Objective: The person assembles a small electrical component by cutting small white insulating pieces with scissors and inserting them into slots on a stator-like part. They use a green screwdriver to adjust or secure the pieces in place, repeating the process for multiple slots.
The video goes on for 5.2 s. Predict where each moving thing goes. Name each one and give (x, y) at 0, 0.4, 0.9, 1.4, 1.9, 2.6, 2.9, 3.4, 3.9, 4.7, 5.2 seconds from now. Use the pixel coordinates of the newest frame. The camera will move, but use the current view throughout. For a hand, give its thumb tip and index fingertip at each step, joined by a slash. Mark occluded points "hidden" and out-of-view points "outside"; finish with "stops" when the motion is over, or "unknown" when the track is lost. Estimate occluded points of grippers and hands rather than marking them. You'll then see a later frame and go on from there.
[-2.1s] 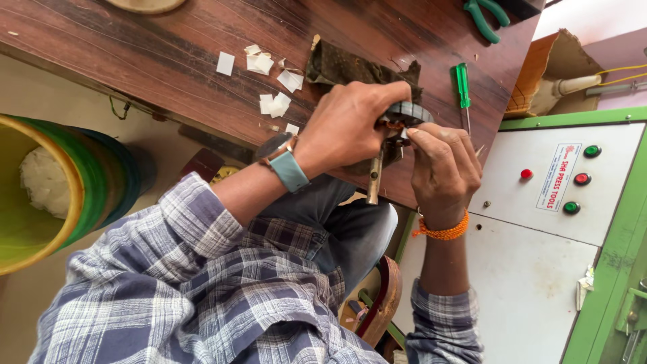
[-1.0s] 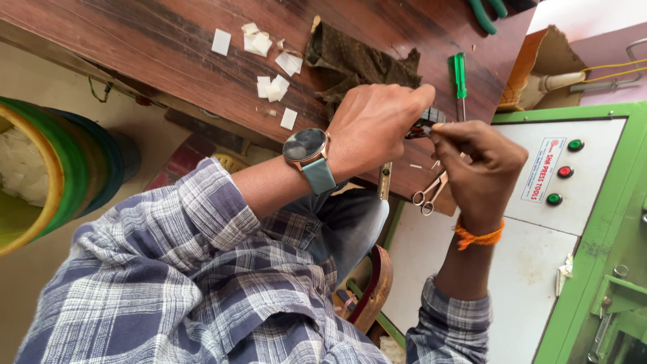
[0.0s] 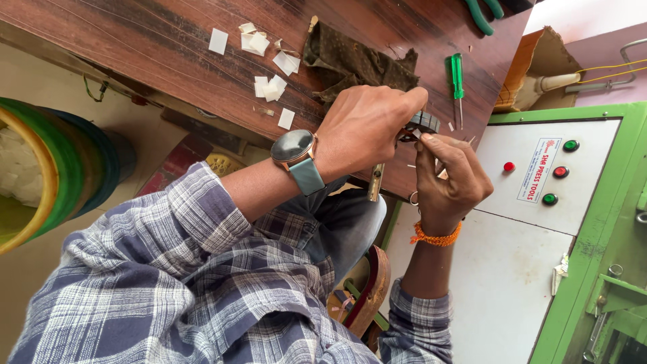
stator with copper windings and metal shaft: (417, 124) (425, 126) (428, 125) (415, 108) (414, 110) (391, 128) (391, 147) (389, 168) (392, 160) (388, 166) (394, 135)
small white insulating piece: (417, 133) hidden hidden hidden hidden (387, 136) (387, 155) hidden hidden hidden hidden
left hand: (394, 122)/(400, 110) (400, 129)/(406, 115) (403, 129)/(407, 116) (401, 118)/(398, 95) (394, 114)/(404, 96) (381, 145)/(383, 107) (380, 163)/(386, 127) (372, 178)/(388, 152) (393, 185)/(393, 145) (379, 182)/(386, 148) (386, 148)/(386, 117)
right hand: (422, 140)/(429, 137) (429, 141)/(433, 135) (426, 141)/(431, 135) (418, 128)/(417, 118) (412, 125)/(413, 117) (390, 140)/(411, 109) (390, 156)/(405, 132) (380, 177)/(405, 148) (394, 167)/(422, 142) (388, 175)/(408, 157) (414, 151)/(438, 118)

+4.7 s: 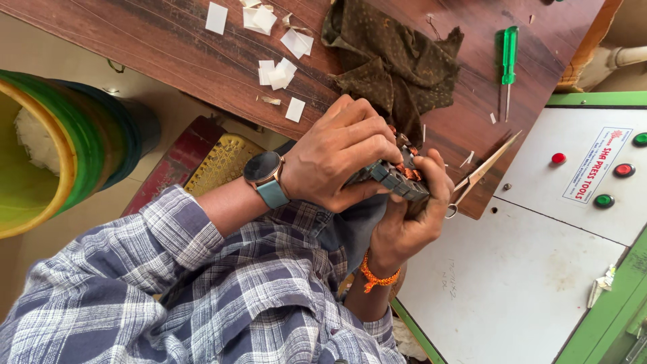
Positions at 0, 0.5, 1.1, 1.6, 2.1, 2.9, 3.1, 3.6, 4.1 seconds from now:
stator with copper windings and metal shaft: (396, 176) (405, 143) (406, 134) (398, 134) (404, 133) (424, 111) (424, 109) (428, 110) (421, 108)
green screwdriver: (508, 71) (508, 71) (508, 71) (508, 71) (508, 71) (601, 156) (541, 139) (536, 116) (507, 115)
left hand: (385, 192)/(395, 157) (395, 156)/(397, 122) (388, 146)/(401, 124) (384, 152)/(396, 121) (388, 143)/(400, 113) (411, 116)/(424, 75) (413, 117)/(426, 77) (416, 117)/(430, 74) (409, 115)/(424, 72)
right hand: (396, 186)/(423, 164) (427, 166)/(464, 123) (423, 150)/(434, 125) (424, 150)/(438, 116) (481, 152)/(464, 111) (606, 160)/outside (534, 127)/outside (522, 115)/outside (508, 115)/(609, 107)

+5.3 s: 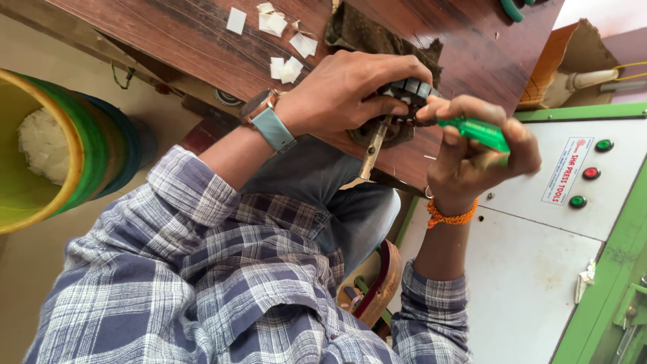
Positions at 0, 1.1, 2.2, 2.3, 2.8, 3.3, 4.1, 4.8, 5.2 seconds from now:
stator with copper windings and metal shaft: (406, 99) (405, 102) (437, 110) (438, 105) (419, 105) (422, 108) (420, 97) (453, 92) (437, 100)
green screwdriver: (465, 128) (476, 130) (500, 174) (490, 173) (451, 166) (453, 153) (443, 146) (510, 126) (473, 141)
left hand: (402, 110)/(424, 74) (396, 116)/(421, 79) (415, 108)/(433, 88) (418, 99)/(438, 81) (403, 107)/(427, 89) (404, 121)/(433, 98) (398, 112)/(422, 89) (416, 116)/(454, 79) (405, 98)/(428, 79)
right hand: (447, 122)/(507, 116) (473, 124)/(533, 127) (486, 165)/(537, 150) (475, 171)/(520, 172) (438, 163)/(469, 172) (441, 143)/(473, 147) (427, 147)/(447, 139) (494, 112)/(497, 108) (453, 120)/(471, 119)

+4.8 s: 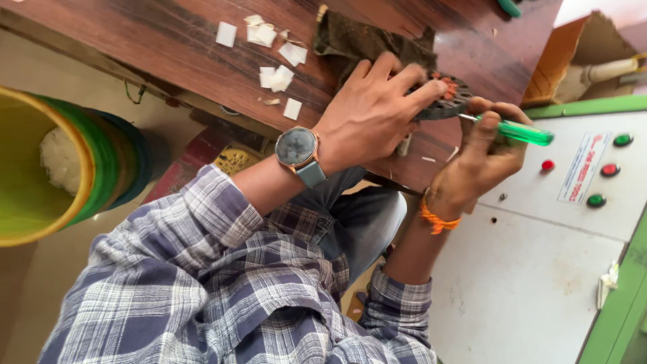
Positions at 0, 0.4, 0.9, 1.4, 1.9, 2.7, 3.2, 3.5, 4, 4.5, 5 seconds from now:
stator with copper windings and metal shaft: (437, 97) (421, 106) (416, 107) (397, 107) (397, 107) (397, 107) (415, 89) (402, 77) (413, 84) stops
green screwdriver: (508, 127) (468, 145) (509, 151) (439, 40) stops
steel scissors: (452, 155) (452, 155) (452, 155) (452, 155) (452, 155) (452, 155) (452, 155) (452, 155) (452, 155) (452, 155) (462, 180)
small white insulating piece: hidden hidden hidden hidden (263, 28) (324, 28) outside (328, 72) (358, 173) (371, 175) (397, 194)
narrow white insulating piece: hidden hidden hidden hidden (256, 15) (335, 12) (324, 40) stops
left hand: (411, 120)/(446, 82) (398, 103)/(420, 82) (397, 110)/(419, 92) (317, 62)/(325, 19) (241, 20)/(244, 9) (328, 28)/(332, 8) (300, 1)/outside (327, 18)/(325, 8) (362, 181)/(372, 170) (379, 181)/(385, 176) (396, 193)/(401, 188)
right hand: (491, 113)/(495, 108) (447, 124)/(466, 122) (507, 137)/(528, 126) (509, 129)/(506, 120) (499, 192)/(499, 182) (456, 125)/(473, 107) (435, 105)/(451, 86) (427, 93)/(444, 66) (473, 191)/(464, 174) (467, 153)/(461, 148) (431, 186)/(452, 184)

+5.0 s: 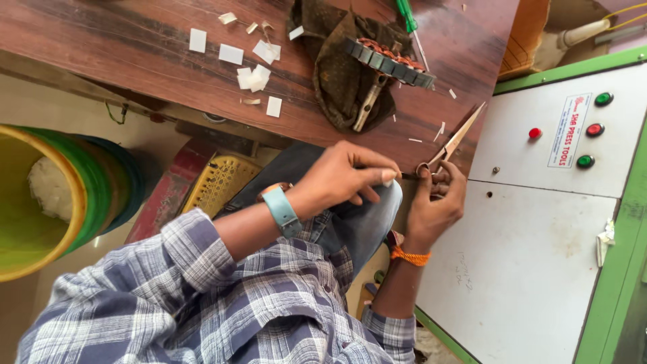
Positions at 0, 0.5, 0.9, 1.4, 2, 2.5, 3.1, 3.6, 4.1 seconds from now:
steel scissors: (448, 150) (479, 208) (395, 215) (389, 218) (383, 218) (452, 211) (454, 229) (475, 213) (450, 193)
small white insulating piece: (389, 177) (423, 176) (407, 187) (397, 189) (389, 188) (392, 208) (398, 216) (402, 208) (407, 199)
left hand: (388, 176)/(393, 171) (418, 171)/(424, 167) (409, 178)/(409, 174) (401, 178)/(401, 174) (393, 174)/(390, 175) (392, 206)/(395, 201) (397, 221)/(397, 214) (410, 209)/(426, 204) (413, 190)/(416, 182)
right hand: (423, 166)/(442, 161) (430, 216)/(439, 191) (370, 281)/(347, 236) (368, 279)/(350, 236) (359, 274)/(351, 250) (408, 216)/(420, 196) (399, 225)/(411, 217) (416, 197)/(424, 190) (394, 212)/(398, 196)

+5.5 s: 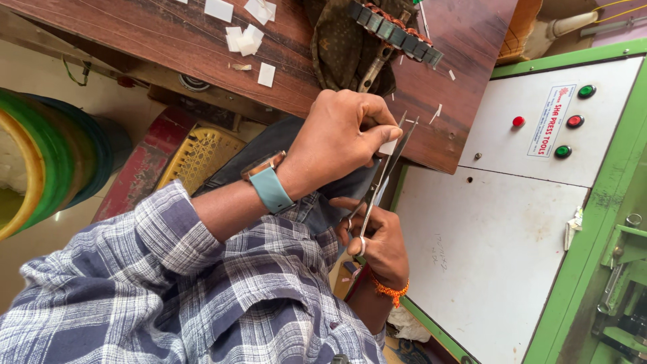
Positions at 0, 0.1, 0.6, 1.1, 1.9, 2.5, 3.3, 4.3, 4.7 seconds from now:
steel scissors: (380, 184) (378, 186) (399, 187) (408, 188) (368, 201) (372, 206) (375, 204) (411, 200) (467, 150)
small white insulating piece: (388, 146) (388, 144) (390, 143) (381, 144) (376, 152) (388, 159) (388, 153) (399, 162) (374, 170)
left hand: (398, 129)/(394, 129) (396, 129)/(392, 131) (392, 131)/(395, 129) (377, 135)/(381, 127) (369, 146)/(374, 87) (383, 148)/(400, 82) (383, 146)/(399, 93) (393, 157)/(405, 120) (363, 167)/(372, 153)
right hand: (350, 250)/(335, 205) (349, 249)/(336, 206) (367, 235)/(356, 209) (370, 238)/(356, 189) (337, 257)/(333, 217) (339, 264)/(330, 235) (345, 268)/(330, 249) (373, 233)/(370, 216) (456, 173)/(470, 167)

